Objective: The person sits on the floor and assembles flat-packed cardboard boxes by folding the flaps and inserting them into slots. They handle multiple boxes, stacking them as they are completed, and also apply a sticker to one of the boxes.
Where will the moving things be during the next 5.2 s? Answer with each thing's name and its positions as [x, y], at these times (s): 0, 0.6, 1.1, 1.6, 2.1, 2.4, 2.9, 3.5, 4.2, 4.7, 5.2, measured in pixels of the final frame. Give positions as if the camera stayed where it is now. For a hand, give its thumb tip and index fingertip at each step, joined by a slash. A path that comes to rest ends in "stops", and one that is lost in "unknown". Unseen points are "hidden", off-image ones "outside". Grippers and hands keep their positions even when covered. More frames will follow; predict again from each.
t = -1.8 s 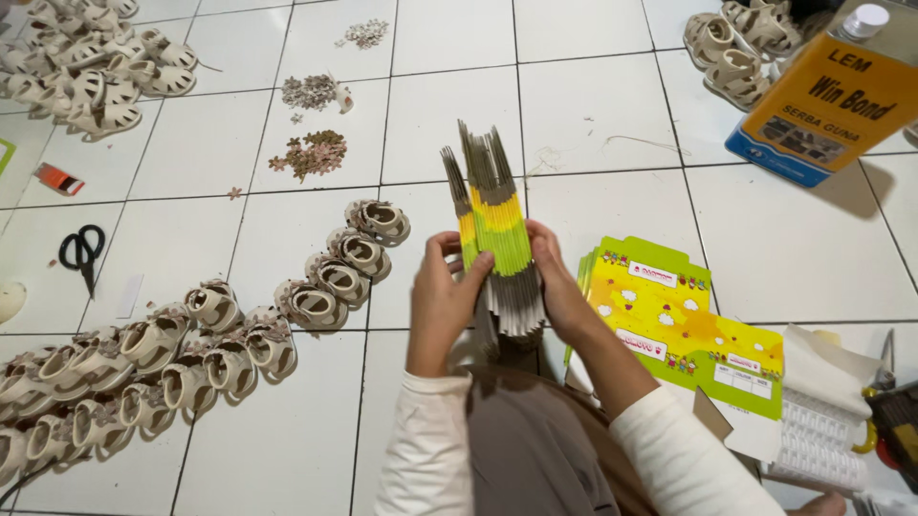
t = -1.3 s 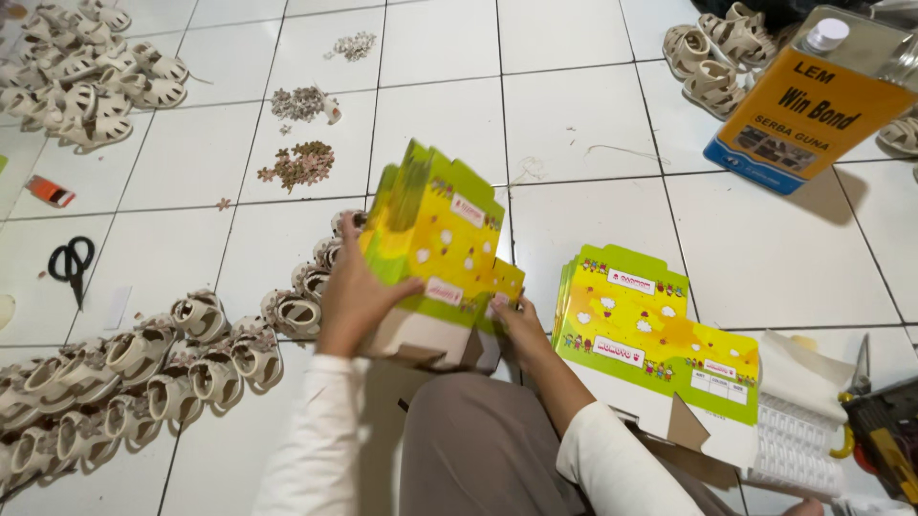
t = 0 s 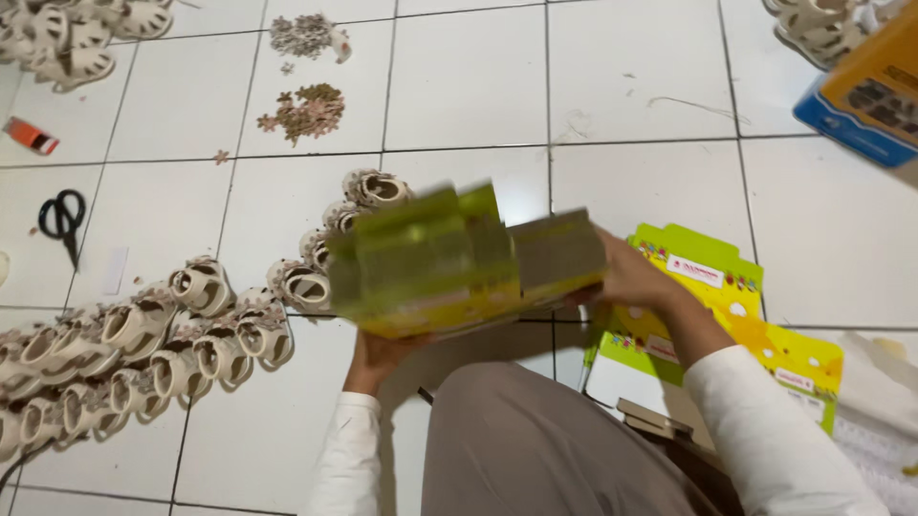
stack of flat green-yellow boxes: [459, 265] [717, 326] [690, 340] [691, 342] [712, 357] [714, 362] [708, 269] stops
single flat green-yellow box: hidden [758, 340] [733, 353] [730, 353] [765, 370] [772, 376] [867, 348] [799, 399] [786, 397] [814, 381] [814, 381]
white sheet of label stickers: [878, 423] [878, 423] [878, 423] [878, 423] [878, 423] [878, 423] [878, 423] [878, 423] [878, 423] [878, 423] [867, 438]
left hand: [432, 332]/[410, 294] [605, 279]/[604, 288] [578, 293]/[572, 304] [574, 287]/[607, 304] [591, 293]/[587, 267] [595, 302]/[580, 267] [589, 306]/[574, 272] [584, 363]/[579, 328] [588, 371]/[565, 307] [641, 327]/[648, 299] [650, 316]/[664, 312]
right hand: [572, 300]/[565, 240] [820, 368]/[776, 364] [781, 380]/[755, 377] [824, 377]/[747, 363] [844, 392]/[835, 374] [819, 397]/[834, 374] outside [793, 443]/[831, 419] [767, 431]/[817, 395] [858, 383]/outside [840, 378]/[886, 340]

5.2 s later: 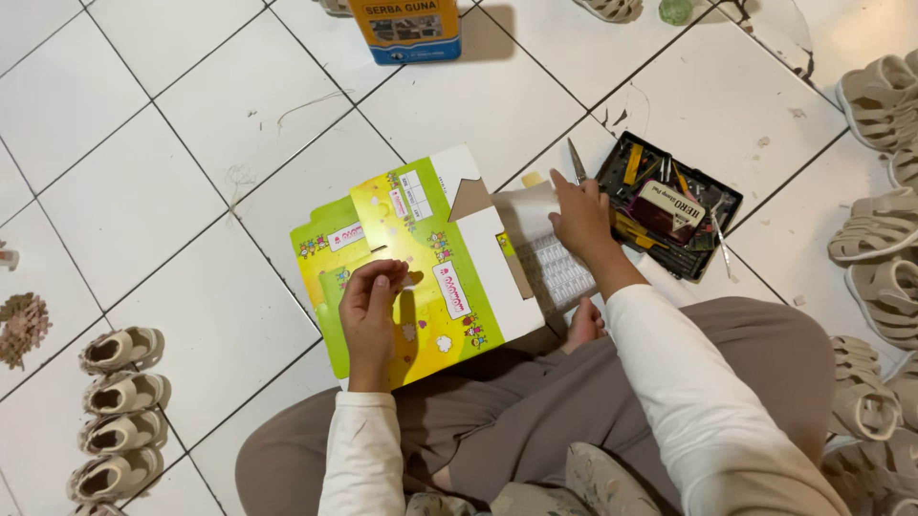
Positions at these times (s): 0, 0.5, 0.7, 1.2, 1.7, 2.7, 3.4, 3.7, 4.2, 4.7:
white sheet of label stickers: [548, 251] [522, 235] [518, 241] [403, 300] [395, 332] [375, 333] [378, 330] [377, 327] [372, 336] [370, 339]
left hand: [383, 279]/[392, 268] [424, 296]/[401, 257] [463, 328]/[425, 265] [330, 321]/[337, 313] [298, 330]/[310, 331] [476, 309]/[452, 263] [444, 312]/[421, 269] [423, 317]/[403, 280] [431, 319]/[415, 278] [439, 323]/[399, 276]
right hand: [544, 212]/[543, 168] [545, 183]/[537, 176] [459, 279]/[445, 266] [524, 242]/[528, 227] [508, 259]/[495, 233] [443, 321]/[436, 270] [451, 317]/[445, 263] [457, 309]/[436, 266] [471, 322]/[437, 307] [448, 306]/[427, 274]

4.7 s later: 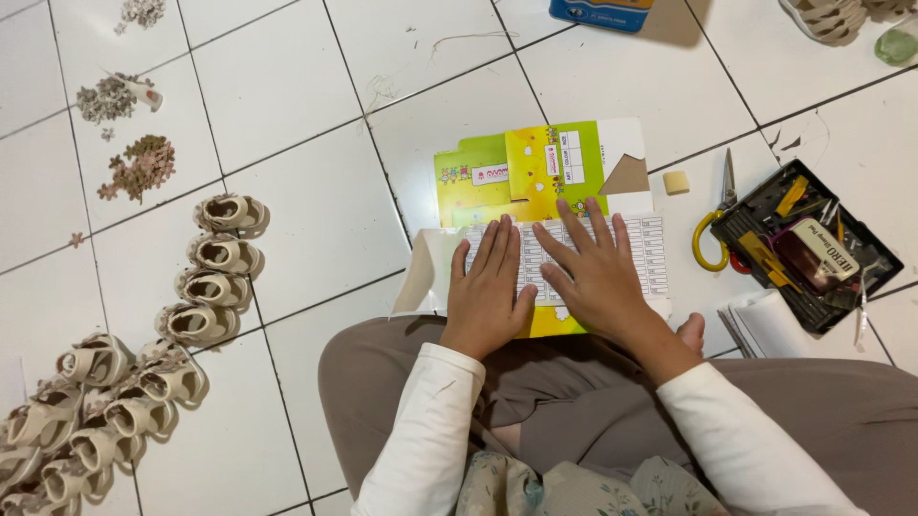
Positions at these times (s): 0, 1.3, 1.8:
left hand: [532, 286]/[511, 228] [507, 295]/[477, 231] [502, 295]/[478, 232]
right hand: [549, 273]/[539, 235] [511, 273]/[486, 234] [533, 279]/[555, 223]

